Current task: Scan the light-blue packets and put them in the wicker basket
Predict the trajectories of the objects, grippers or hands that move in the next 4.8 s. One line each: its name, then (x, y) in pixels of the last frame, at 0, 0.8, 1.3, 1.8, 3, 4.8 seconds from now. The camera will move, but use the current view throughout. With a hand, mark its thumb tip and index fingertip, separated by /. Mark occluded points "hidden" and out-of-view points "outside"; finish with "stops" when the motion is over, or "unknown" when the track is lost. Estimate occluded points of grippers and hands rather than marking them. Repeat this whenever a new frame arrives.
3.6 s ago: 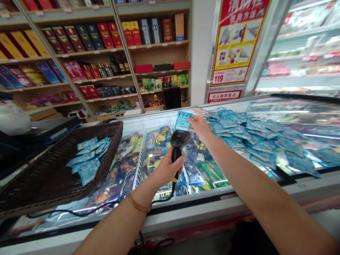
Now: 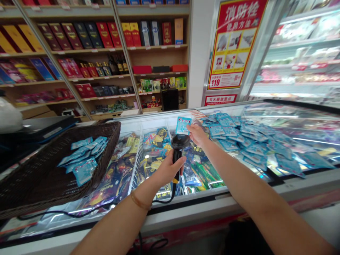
black barcode scanner: (178, 149) (59, 146) (113, 139) (165, 142) (178, 148) (109, 139)
light-blue packet: (184, 126) (120, 132) hidden hidden hidden hidden
left hand: (187, 156)/(181, 157) (75, 138)/(73, 146) (124, 133)/(122, 139) (174, 142)/(169, 145) (187, 154)/(182, 155) (122, 137)/(121, 142)
right hand: (183, 123)/(184, 128) (121, 129)/(123, 130) (153, 131)/(151, 131) (209, 130)/(220, 121) unknown

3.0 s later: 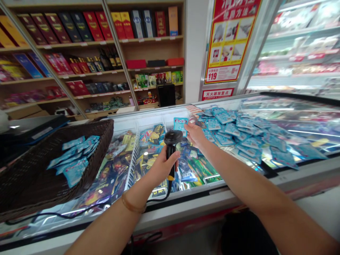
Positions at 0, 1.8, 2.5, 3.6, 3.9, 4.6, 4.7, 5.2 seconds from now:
black barcode scanner: (172, 145) (94, 138) (155, 138) (172, 144) (175, 146) (157, 143) (130, 139) (98, 148)
light-blue packet: hidden hidden (207, 148) (185, 123) (185, 123) (173, 128) (152, 129) (63, 141)
left hand: (181, 151)/(176, 152) (107, 136)/(110, 141) (165, 138)/(161, 142) (181, 152)/(175, 152) (184, 154)/(179, 154) (167, 142)/(162, 147) (143, 137)/(139, 144) (112, 143)/(112, 150)

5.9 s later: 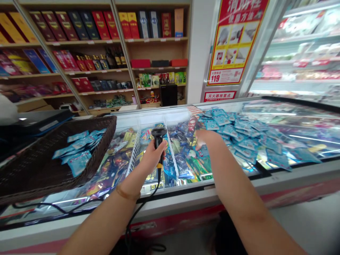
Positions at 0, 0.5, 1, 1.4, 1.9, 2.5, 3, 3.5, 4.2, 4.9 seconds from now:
black barcode scanner: (158, 138) (157, 137) (158, 138) (157, 138) (163, 140) (162, 139) (164, 140) (169, 144) (169, 144) (98, 132)
light-blue packet: hidden (170, 137) (173, 137) (175, 133) (180, 122) (188, 125) (183, 121) (180, 120) (177, 120) hidden
left hand: (168, 140)/(163, 144) (167, 140)/(161, 144) (166, 142)/(162, 145) (166, 141)/(162, 145) (171, 146)/(167, 149) (170, 145)/(167, 146) (172, 147)/(168, 148) (177, 151)/(172, 153) (178, 152)/(172, 153) (111, 132)/(108, 136)
right hand: (196, 152)/(196, 140) (171, 143)/(173, 133) (178, 147)/(175, 136) (177, 134)/(177, 133) (181, 122)/(181, 122) (186, 112)/(185, 124) (183, 118)/(182, 119) (181, 118)/(180, 119) (179, 120)/(180, 119) (120, 119)/(120, 118)

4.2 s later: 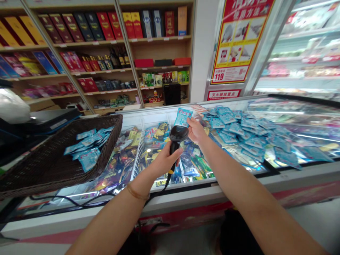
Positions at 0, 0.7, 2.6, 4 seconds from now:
black barcode scanner: (176, 141) (108, 129) (164, 133) (153, 130)
light-blue packet: hidden hidden (175, 120) (167, 124)
left hand: (185, 148)/(179, 149) (121, 128)/(117, 133) (172, 138)/(168, 141) (162, 130)/(158, 135)
right hand: (185, 117)/(186, 117) (127, 116)/(127, 116) (176, 119)/(178, 121) (167, 121)/(169, 121)

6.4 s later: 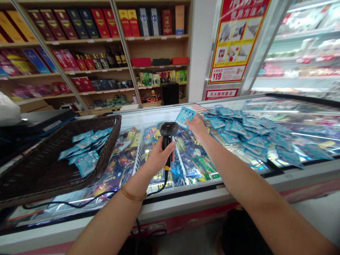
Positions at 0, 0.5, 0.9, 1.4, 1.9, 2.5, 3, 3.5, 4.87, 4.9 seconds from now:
black barcode scanner: (168, 136) (172, 137) (173, 137) (128, 129) (83, 142) (156, 131) (157, 134) (161, 135) (176, 139) (176, 139)
light-blue packet: (185, 118) (183, 115) (183, 115) (155, 119) hidden hidden hidden hidden hidden hidden
light-blue packet: hidden hidden hidden hidden hidden hidden (193, 128) (191, 125) (185, 119) (185, 119)
left hand: (177, 141)/(172, 143) (180, 144)/(176, 146) (181, 145)/(176, 147) (140, 127)/(138, 135) (98, 136)/(100, 144) (165, 130)/(161, 135) (167, 134)/(162, 138) (171, 138)/(167, 140) (184, 147)/(180, 147) (184, 147)/(180, 148)
right hand: (184, 119)/(184, 119) (183, 114)/(184, 119) (183, 115)/(187, 120) (164, 119)/(165, 119) (125, 124)/(125, 126) (203, 128)/(210, 122) (193, 130)/(201, 125) (191, 120)/(191, 122) (186, 116)/(187, 120) (186, 116)/(187, 120)

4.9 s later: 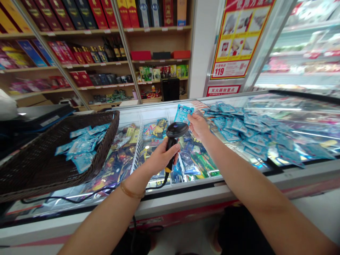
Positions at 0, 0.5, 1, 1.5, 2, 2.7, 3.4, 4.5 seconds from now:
black barcode scanner: (174, 137) (131, 123) (91, 127) (159, 128) (154, 130) (157, 131) (167, 133) (176, 137)
light-blue packet: (184, 115) (160, 120) hidden hidden hidden hidden hidden hidden
light-blue packet: hidden hidden hidden hidden hidden (183, 131) (183, 123) (184, 114)
left hand: (182, 144)/(178, 145) (143, 121)/(141, 129) (102, 122)/(104, 131) (169, 128)/(164, 132) (164, 132)/(160, 135) (167, 132)/(163, 136) (176, 138)/(172, 141) (184, 143)/(180, 146)
right hand: (185, 112)/(186, 117) (160, 117)/(162, 118) (137, 120)/(137, 117) (198, 131)/(204, 124) (198, 129)/(207, 122) (187, 131)/(189, 127) (182, 120)/(182, 122) (185, 112)/(185, 116)

